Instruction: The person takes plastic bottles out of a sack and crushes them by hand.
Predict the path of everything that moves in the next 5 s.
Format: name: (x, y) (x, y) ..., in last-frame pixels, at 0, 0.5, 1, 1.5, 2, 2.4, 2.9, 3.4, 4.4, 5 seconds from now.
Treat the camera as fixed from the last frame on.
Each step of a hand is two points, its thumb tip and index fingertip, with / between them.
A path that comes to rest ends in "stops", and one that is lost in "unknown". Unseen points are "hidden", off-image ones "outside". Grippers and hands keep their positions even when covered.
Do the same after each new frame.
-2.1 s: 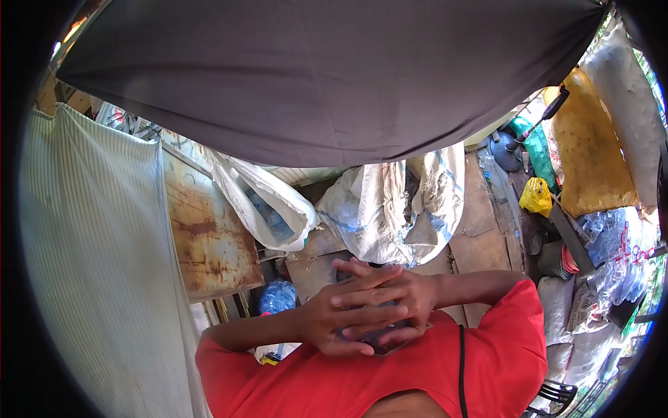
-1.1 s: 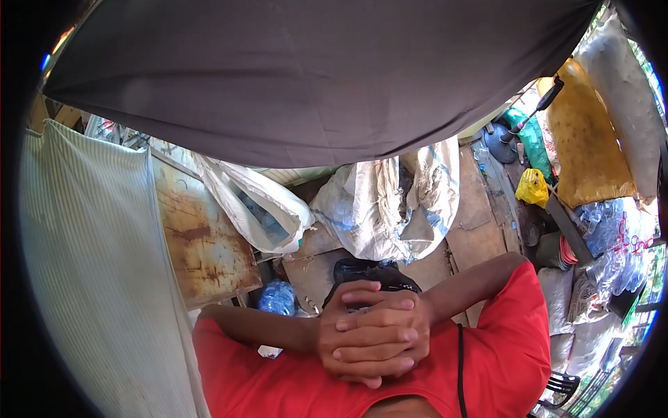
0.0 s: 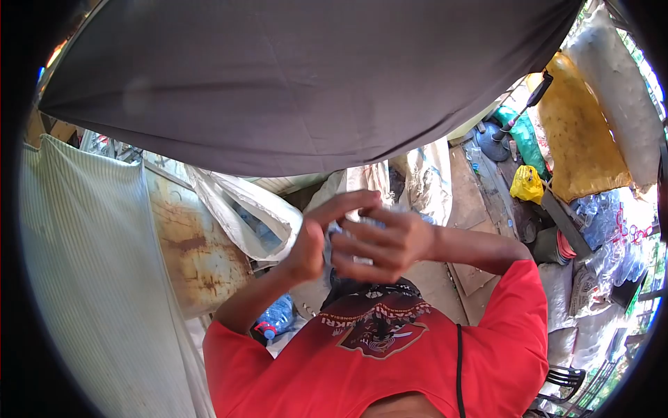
crushed bluish clear plastic bottle: (350, 251) (367, 295) (362, 310) (390, 267) (410, 231) (416, 194) (426, 210) hidden hidden hidden
left hand: (304, 245)/(374, 202) (340, 259)/(345, 276) (300, 346)/(352, 340) (342, 281)/(324, 318) (395, 188)/(432, 177) (394, 160)/(412, 178) (382, 183)/(391, 191) (329, 212)/(336, 211) (275, 249)/(274, 248) (272, 247)/(271, 243)
right hand: (350, 261)/(342, 250) (370, 348)/(357, 335) (371, 359)/(348, 335) (393, 376)/(375, 378) (421, 236)/(393, 204) (445, 160)/(426, 167) (426, 211)/(440, 201) (370, 191)/(378, 176) (274, 259)/(278, 251) (269, 260)/(266, 250)

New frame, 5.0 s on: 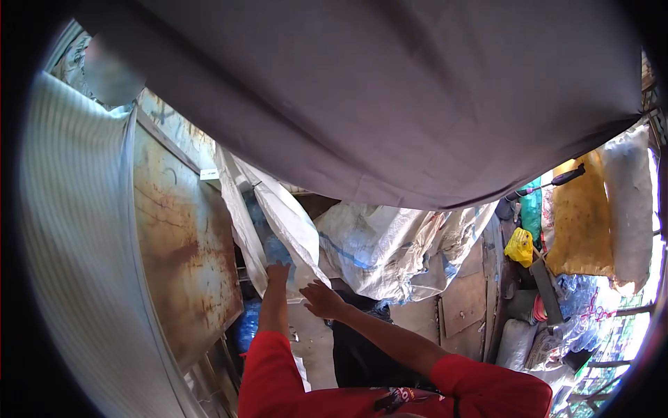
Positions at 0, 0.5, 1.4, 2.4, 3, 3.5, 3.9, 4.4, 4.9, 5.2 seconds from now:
small clear plastic container: hidden hidden (517, 319) (560, 297) (563, 307) (578, 322) (571, 320) (575, 304) (573, 309) (578, 307)
white woven sack of bottles: (277, 230) (280, 237) (290, 241) stops
left hand: (286, 271)/(284, 264) (298, 273)/(294, 266) (514, 331)/(516, 311) (570, 294)/(565, 283) (587, 285)/(568, 308) (600, 304)/(582, 324) (589, 312)/(574, 328) (590, 306)/(583, 295) (582, 300)/(571, 300) (593, 304)/(582, 304)
right hand: (306, 307)/(302, 291) (329, 315)/(323, 303) (533, 306)/(523, 294) (569, 297)/(553, 286) (560, 309)/(545, 308) (575, 324)/(568, 309) (565, 325)/(564, 301) (560, 307)/(579, 293) (570, 314)/(581, 295) (580, 299)/(571, 300)

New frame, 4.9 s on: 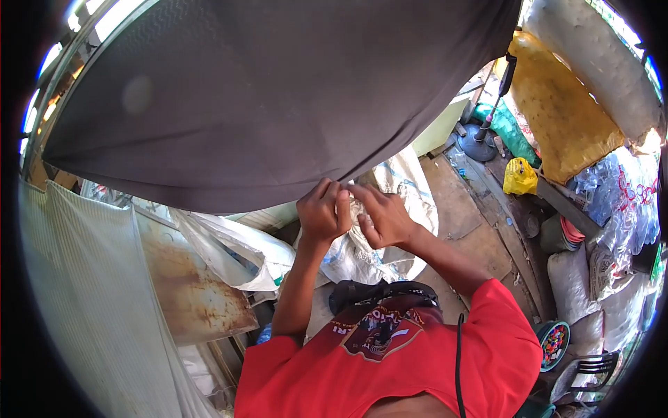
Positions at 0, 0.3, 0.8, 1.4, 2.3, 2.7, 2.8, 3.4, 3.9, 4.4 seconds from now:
small clear plastic container: (352, 206) (355, 200) (339, 213) (345, 221) (366, 244) (371, 249) hidden hidden hidden hidden
left hand: (343, 189)/(340, 196) (342, 185)/(336, 193) (322, 189)/(335, 206) (336, 213)/(358, 196) (370, 291)/(379, 259) (340, 236)/(338, 229) (338, 252)/(337, 246) (258, 273)/(256, 270) (261, 284)/(258, 277) unknown
right hand: (358, 215)/(352, 184) (365, 189)/(360, 197) (355, 207)/(357, 207) (335, 268)/(350, 235) (353, 304)/(356, 281) (378, 261)/(376, 244) (391, 263)/(390, 249) (288, 258)/(281, 246) (262, 287)/(257, 280) (260, 274)/(259, 271)

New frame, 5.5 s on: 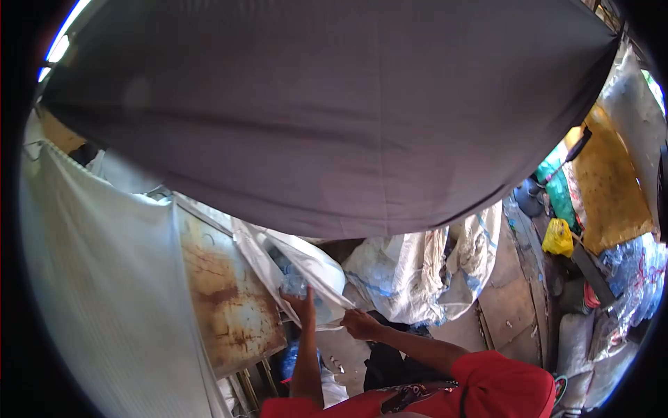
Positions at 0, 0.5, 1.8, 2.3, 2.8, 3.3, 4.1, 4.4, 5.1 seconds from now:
crinkled clear plastic bottle: (295, 285) (398, 306) (468, 286) (418, 302) (437, 331) (408, 339) (408, 359) (403, 350) (380, 329)
clear bottle with blue neck ring: hidden (414, 284) (515, 332) (419, 410) stops
left hand: (310, 288)/(280, 288) (394, 327)/(360, 297) (471, 318)/(430, 287) (427, 321)/(379, 305) (435, 353)/(406, 322) (404, 350)/(373, 335) (396, 370)/(383, 338) (403, 368)/(380, 335) (376, 338)/(353, 322)
right hand: (348, 328)/(342, 324) (439, 289)/(409, 286) (484, 294)/(495, 286) (476, 321)/(470, 292) (457, 348)/(445, 299) (425, 343)/(423, 327) (441, 367)/(416, 327) (425, 359)/(406, 319) (391, 334)/(397, 318)

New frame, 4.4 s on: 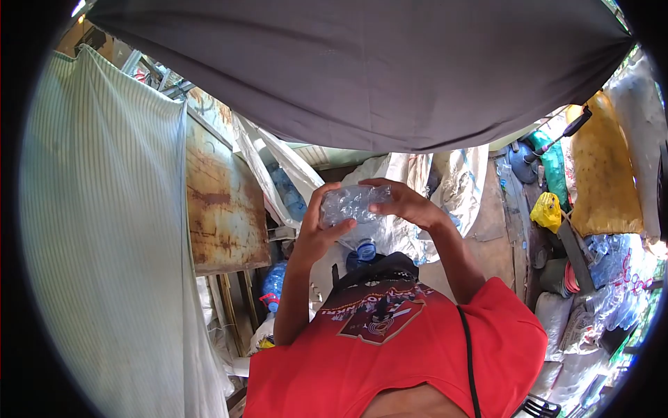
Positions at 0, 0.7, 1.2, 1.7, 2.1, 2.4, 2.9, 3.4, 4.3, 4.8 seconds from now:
crinkled clear plastic bottle: (356, 204) (342, 197) (339, 196) (328, 191) (336, 208) (343, 204) (337, 207) (329, 218) (269, 193) (294, 206)
left hand: (353, 221)/(336, 183) (338, 205)/(319, 184) (336, 202)/(323, 181) (331, 189)/(323, 182) (344, 229)/(330, 187) (349, 219)/(332, 182) (340, 215)/(330, 190) (279, 207)/(324, 197) (219, 217)/(256, 162) (250, 228)/(284, 174)
right hand: (373, 212)/(364, 183) (352, 205)/(359, 191) (350, 204)/(350, 191) (347, 205)/(335, 182) (341, 231)/(343, 195) (344, 222)/(347, 197) (340, 227)/(346, 203) (332, 232)/(339, 204) (260, 200)/(283, 173) (289, 196)/(312, 183)

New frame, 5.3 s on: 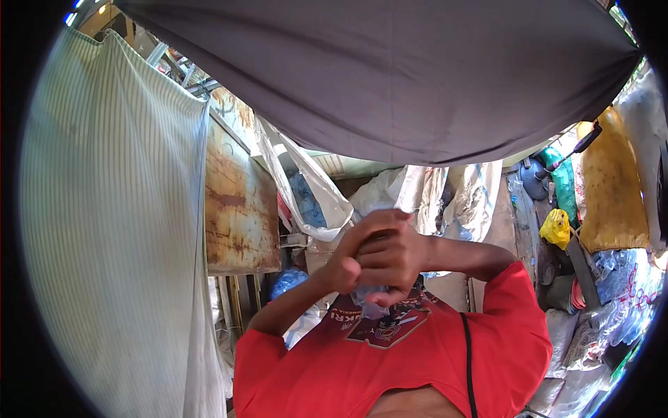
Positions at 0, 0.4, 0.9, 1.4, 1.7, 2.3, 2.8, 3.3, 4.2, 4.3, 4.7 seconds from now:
crinkled clear plastic bottle: (372, 298) (380, 292) (394, 267) (390, 247) (388, 254) (385, 267) (422, 252) (450, 237) hidden hidden hidden
left hand: (341, 258)/(397, 221) (375, 249)/(413, 236) (381, 273)/(415, 243) (408, 298)/(407, 235) (402, 329)/(393, 282) (365, 221)/(396, 193) (402, 195)/(427, 230) (406, 195)/(419, 200) (327, 225)/(328, 220) (327, 219)/(326, 214) (314, 230)/(313, 231)
right hand: (369, 293)/(369, 275) (379, 309)/(386, 284) (390, 316)/(395, 297) (397, 319)/(380, 306) (391, 329)/(359, 317) (390, 252)/(367, 216) (434, 204)/(409, 211) (476, 239)/(462, 235) (393, 205)/(396, 192) (366, 213)/(363, 197) (336, 240)/(331, 235)

